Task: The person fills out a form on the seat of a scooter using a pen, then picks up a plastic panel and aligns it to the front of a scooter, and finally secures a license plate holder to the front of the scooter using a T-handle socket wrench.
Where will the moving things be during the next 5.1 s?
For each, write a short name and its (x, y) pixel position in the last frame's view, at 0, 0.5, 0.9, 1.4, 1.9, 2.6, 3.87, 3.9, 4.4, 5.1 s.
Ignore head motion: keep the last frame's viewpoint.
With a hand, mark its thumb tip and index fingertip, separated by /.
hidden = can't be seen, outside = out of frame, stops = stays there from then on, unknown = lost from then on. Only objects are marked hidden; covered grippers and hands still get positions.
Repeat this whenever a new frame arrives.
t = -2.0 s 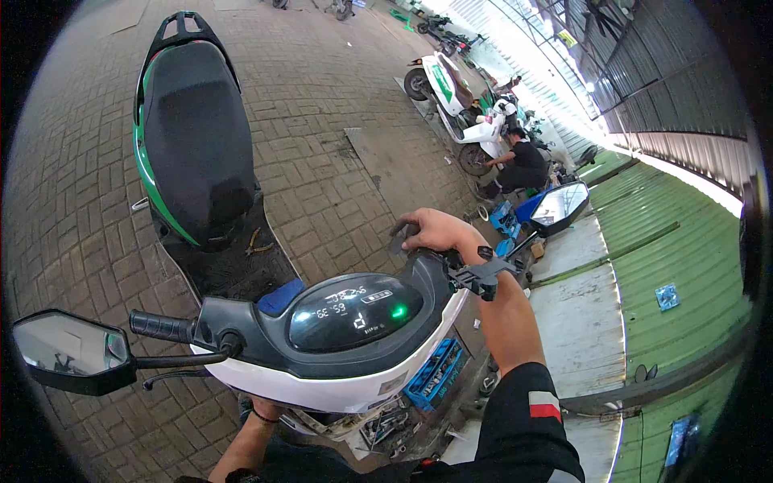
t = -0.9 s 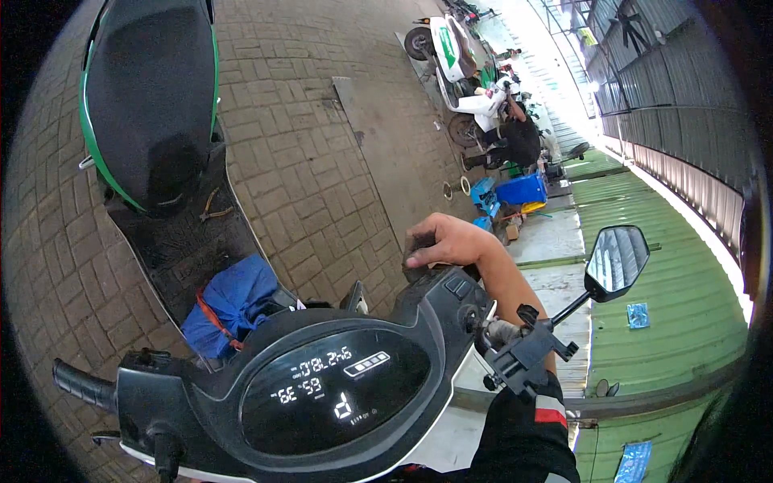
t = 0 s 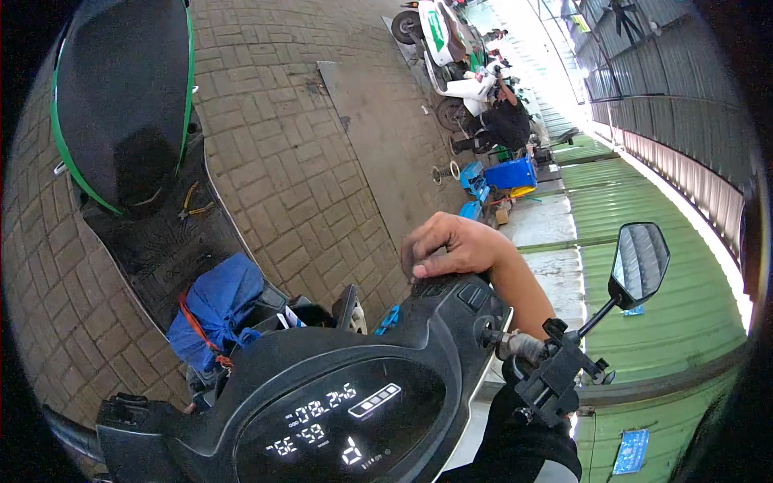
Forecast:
white and blue paper form: (290, 318) (290, 318) (290, 318) (290, 318) (290, 318) (290, 318) (290, 318) (290, 318) (290, 318) (307, 301)
left hand: (244, 378)/(234, 363) (242, 377)/(231, 360) (241, 374)/(229, 355) (220, 400)/(207, 379) unknown
right hand: (416, 276)/(421, 273) (413, 288)/(423, 288) (449, 278)/(449, 271) (478, 181)/(478, 178) outside outside (163, 438)/(162, 437) (152, 433)/(152, 433) (158, 351)/(179, 350) (303, 295)/(293, 299)

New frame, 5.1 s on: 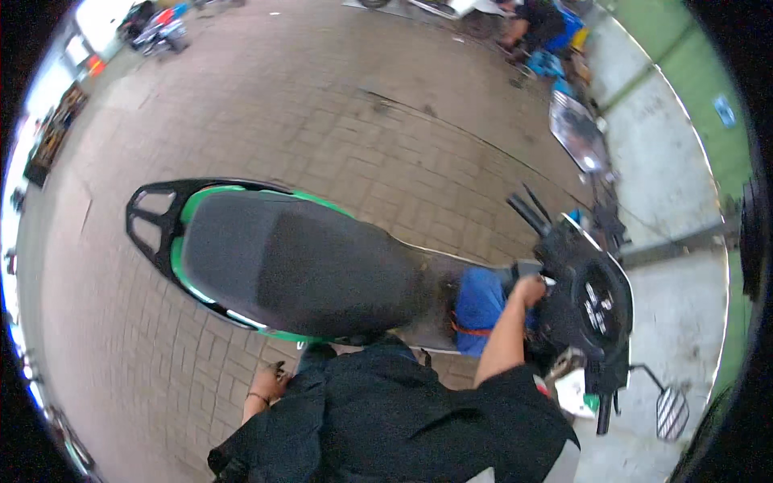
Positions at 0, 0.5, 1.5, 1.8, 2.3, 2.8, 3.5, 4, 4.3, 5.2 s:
white and blue paper form: (547, 281) (241, 290) (214, 256) (222, 251) (196, 229) (186, 236) stops
orange pen: hidden hidden (290, 238) (296, 238) (244, 220) (220, 242) (218, 247) (221, 244) stops
left hand: (289, 376)/(283, 363) (268, 334)/(250, 253) (214, 266)/(205, 250) (214, 256)/(205, 249) (206, 255)/(204, 236) (205, 269)/(213, 245) stops
right hand: (539, 277)/(533, 282) (305, 257)/(295, 256) (300, 218)/(296, 237) (291, 221)/(285, 234) (218, 233)/(225, 231) (214, 254)/(222, 240) (212, 254)/(223, 244) (217, 251)/(223, 243) stops

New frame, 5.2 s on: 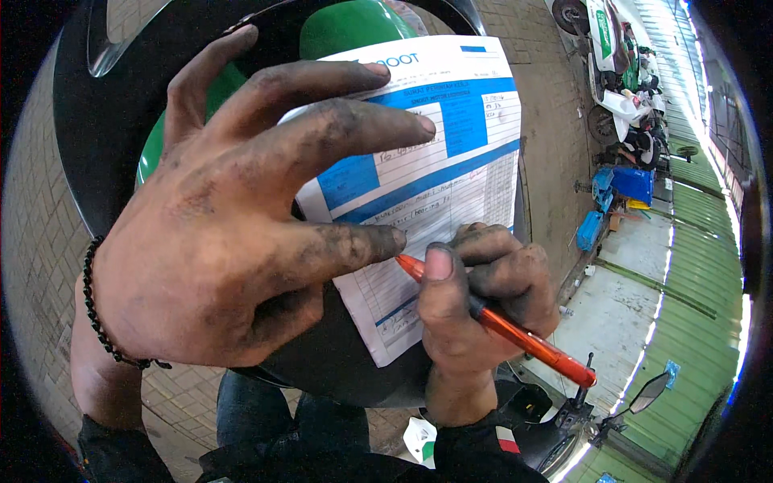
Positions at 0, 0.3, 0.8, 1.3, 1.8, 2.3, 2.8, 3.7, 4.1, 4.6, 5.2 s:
orange pen: (494, 321) (498, 322) (510, 310) (501, 306) (509, 303) (509, 302) (511, 302) (516, 303) (518, 298) stops
left hand: (274, 286)/(360, 238) (277, 285)/(365, 241) (282, 288)/(365, 238) (303, 281)/(369, 228) (297, 278)/(359, 232) (303, 281)/(369, 233) (310, 278)/(373, 235) (318, 289)/(371, 243) (322, 287)/(369, 240) (317, 280)/(371, 244) (318, 281)/(364, 244)
right hand: (406, 257)/(472, 289) (412, 258)/(474, 287) (433, 260)/(493, 276) (413, 256)/(478, 278) (425, 242)/(493, 275) (428, 244)/(492, 275) (427, 244)/(495, 272) (443, 246)/(502, 275) (451, 240)/(503, 270) (464, 231)/(510, 269) (464, 231)/(509, 266)

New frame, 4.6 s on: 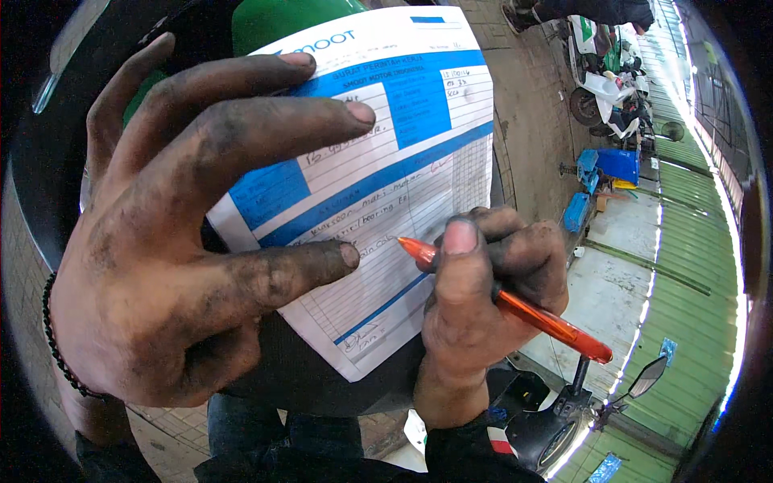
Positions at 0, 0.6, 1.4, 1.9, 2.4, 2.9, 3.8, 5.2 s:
orange pen: (504, 298) (502, 298) (526, 278) (526, 277) (523, 275) (561, 264) (520, 259) (543, 253)
left hand: (258, 296)/(314, 251) (258, 298)/(307, 252) (259, 311)/(311, 254) (250, 307)/(299, 263) (246, 308)/(311, 258) (235, 283)/(337, 173) (280, 255)/(221, 79) (262, 239)/(201, 95)
right hand: (427, 228)/(488, 268) (428, 228)/(486, 265) (450, 224)/(508, 254) (459, 214)/(505, 253) (451, 210)/(498, 247) (589, 266)/(541, 206) (460, 220)/(487, 179) (507, 210)/(517, 173)

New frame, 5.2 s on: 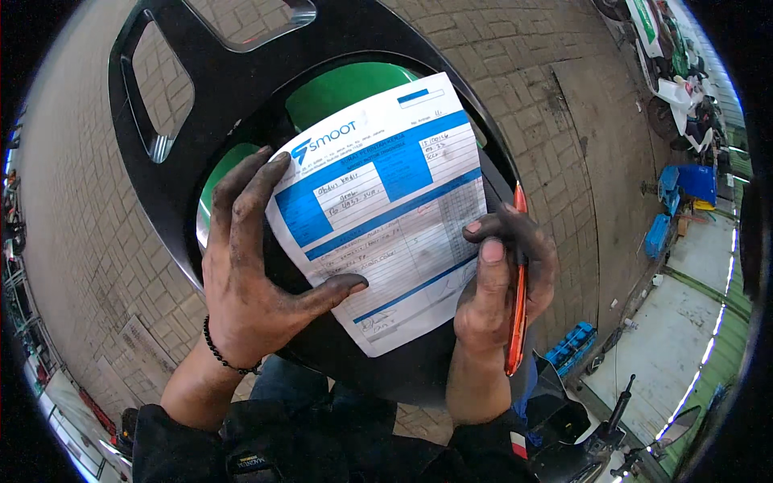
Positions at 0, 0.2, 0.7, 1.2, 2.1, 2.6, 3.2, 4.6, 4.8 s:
orange pen: (519, 279) (518, 278) (542, 278) (572, 247) (505, 293) (488, 294) (491, 294) (492, 297) (495, 299)
left hand: (321, 250)/(276, 166) (320, 250)/(278, 165) (314, 247)/(273, 166) (310, 247)/(273, 172) (321, 260)/(290, 185) (310, 259)/(276, 182) (309, 255)/(278, 186) (296, 251)/(275, 194) (295, 249)/(276, 192)
right hand: (489, 242)/(502, 211) (483, 241)/(500, 212) (494, 244)/(559, 195) (596, 239)/(647, 211) (432, 244)/(482, 252) (416, 243)/(465, 265) (424, 240)/(469, 264) (423, 245)/(465, 273) (426, 245)/(465, 273)

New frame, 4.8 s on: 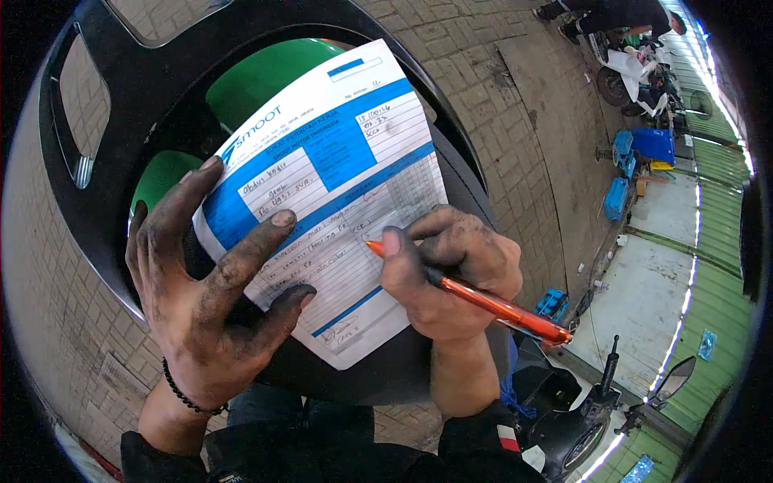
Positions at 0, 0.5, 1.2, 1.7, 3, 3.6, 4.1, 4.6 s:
white and blue paper form: (326, 205) (321, 209) (322, 203) (324, 203) (377, 256) (452, 476) (517, 368) hidden
orange pen: (466, 291) (489, 273) (470, 258) (473, 259) (472, 410) (459, 482) (428, 465) (361, 467)
left hand: (231, 265)/(201, 204) (224, 266)/(196, 210) (212, 264)/(187, 210) (209, 261)/(190, 213) (232, 257)/(234, 223) (484, 450)/(469, 452) (519, 368)/(513, 351) (540, 341)/(531, 342)
right hand: (377, 239)/(427, 266) (408, 225)/(460, 241) (388, 203)/(446, 233) (390, 204)/(448, 234) (461, 386)/(498, 384) (459, 479)/(467, 474) (443, 463)/(439, 455) (358, 467)/(369, 465)

